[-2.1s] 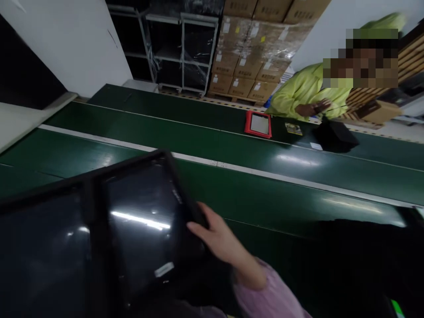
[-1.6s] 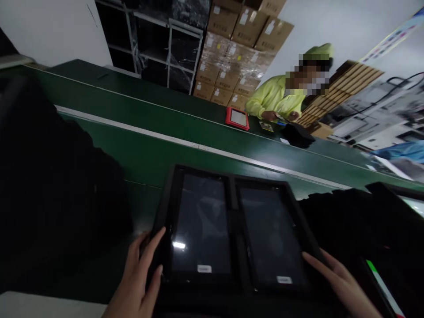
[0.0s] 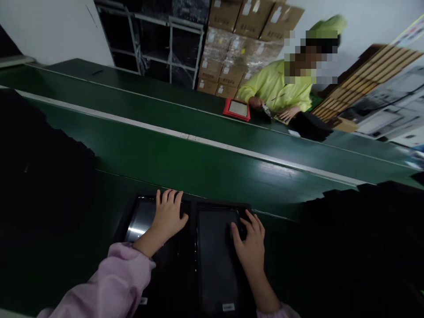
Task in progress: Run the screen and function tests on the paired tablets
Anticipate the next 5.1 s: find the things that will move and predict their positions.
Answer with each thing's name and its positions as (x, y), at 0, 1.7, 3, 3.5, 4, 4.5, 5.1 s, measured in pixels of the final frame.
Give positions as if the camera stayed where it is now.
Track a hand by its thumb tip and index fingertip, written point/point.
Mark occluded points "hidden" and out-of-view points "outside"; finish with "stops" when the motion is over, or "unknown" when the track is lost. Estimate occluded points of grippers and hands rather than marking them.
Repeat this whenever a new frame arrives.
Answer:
black foam tray with two tablets: (190, 256) (188, 249) (197, 243) (208, 232) stops
left hand: (183, 212)/(182, 193) (137, 219)/(133, 204) unknown
right hand: (233, 223)/(236, 219) (247, 250)/(250, 246) (251, 245)/(256, 242) (249, 245)/(254, 246) (238, 278)/(259, 251) (247, 265)/(270, 251) (255, 254)/(268, 241)

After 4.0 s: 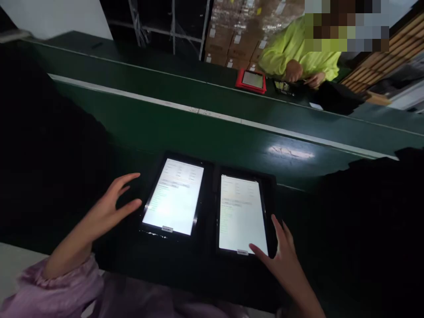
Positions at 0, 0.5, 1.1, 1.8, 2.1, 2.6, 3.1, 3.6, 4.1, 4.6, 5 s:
right hand: (252, 238)/(271, 217) (262, 226)/(284, 218) (270, 218)/(283, 207) (253, 234)/(243, 233) (256, 234)/(247, 230) (260, 234)/(252, 230) (286, 214)/(276, 211) (277, 200)/(268, 202) (271, 200)/(265, 198) (258, 206)/(250, 207) (248, 209)/(240, 204)

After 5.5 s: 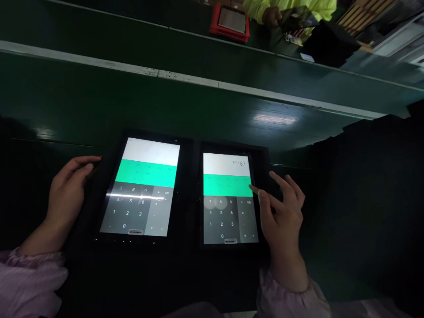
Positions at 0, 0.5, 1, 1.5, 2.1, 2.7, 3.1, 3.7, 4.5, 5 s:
left hand: (95, 166)/(101, 160) (97, 164)/(101, 157) (103, 175)/(108, 159) (109, 186)/(111, 164) (125, 193)/(112, 165) (118, 194)/(113, 165) (113, 195)/(112, 163) (105, 164)/(99, 141) (108, 160)/(104, 136) (105, 165)/(102, 140)
right hand: (259, 193)/(250, 189) (251, 193)/(242, 188) (193, 196)/(186, 192) (171, 190)/(167, 187) (148, 210)/(137, 201) (167, 193)/(162, 187) (169, 195)/(163, 188) (210, 191)/(206, 184) (216, 190)/(207, 184) (193, 207)/(191, 217)

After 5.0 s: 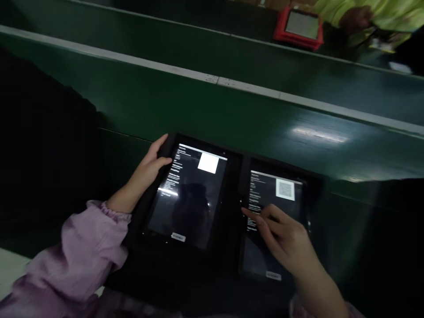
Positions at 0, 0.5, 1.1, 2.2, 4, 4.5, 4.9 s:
left hand: (171, 158)/(167, 134) (179, 170)/(168, 135) (175, 153)/(169, 132) (176, 166)/(166, 126) unknown
right hand: (257, 217)/(247, 226) (287, 210)/(270, 205) (284, 202)/(273, 189) (305, 204)/(286, 202) unknown

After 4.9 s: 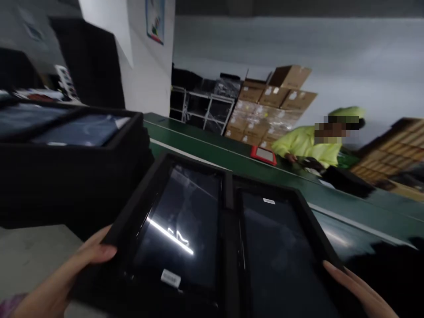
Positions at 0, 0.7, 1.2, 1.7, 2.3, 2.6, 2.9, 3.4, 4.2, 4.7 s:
black foam tray with two tablets: (169, 194) (233, 237) (233, 237) (233, 237) (233, 237) (233, 237) (234, 234) (239, 240) (248, 238) (248, 238)

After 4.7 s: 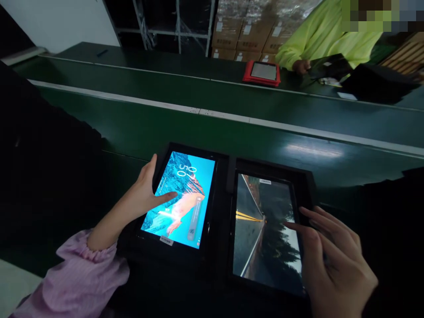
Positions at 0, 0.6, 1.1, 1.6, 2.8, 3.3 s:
left hand: (175, 188)/(152, 155) (159, 179)/(155, 161) (160, 188)/(153, 162) (165, 229)/(156, 173) (170, 212)/(158, 168) (158, 222)/(157, 176)
right hand: (304, 231)/(286, 227) (249, 231)/(242, 220) (267, 243)/(253, 238) (279, 296)/(265, 285) (284, 282)/(271, 265) (288, 285)/(272, 271)

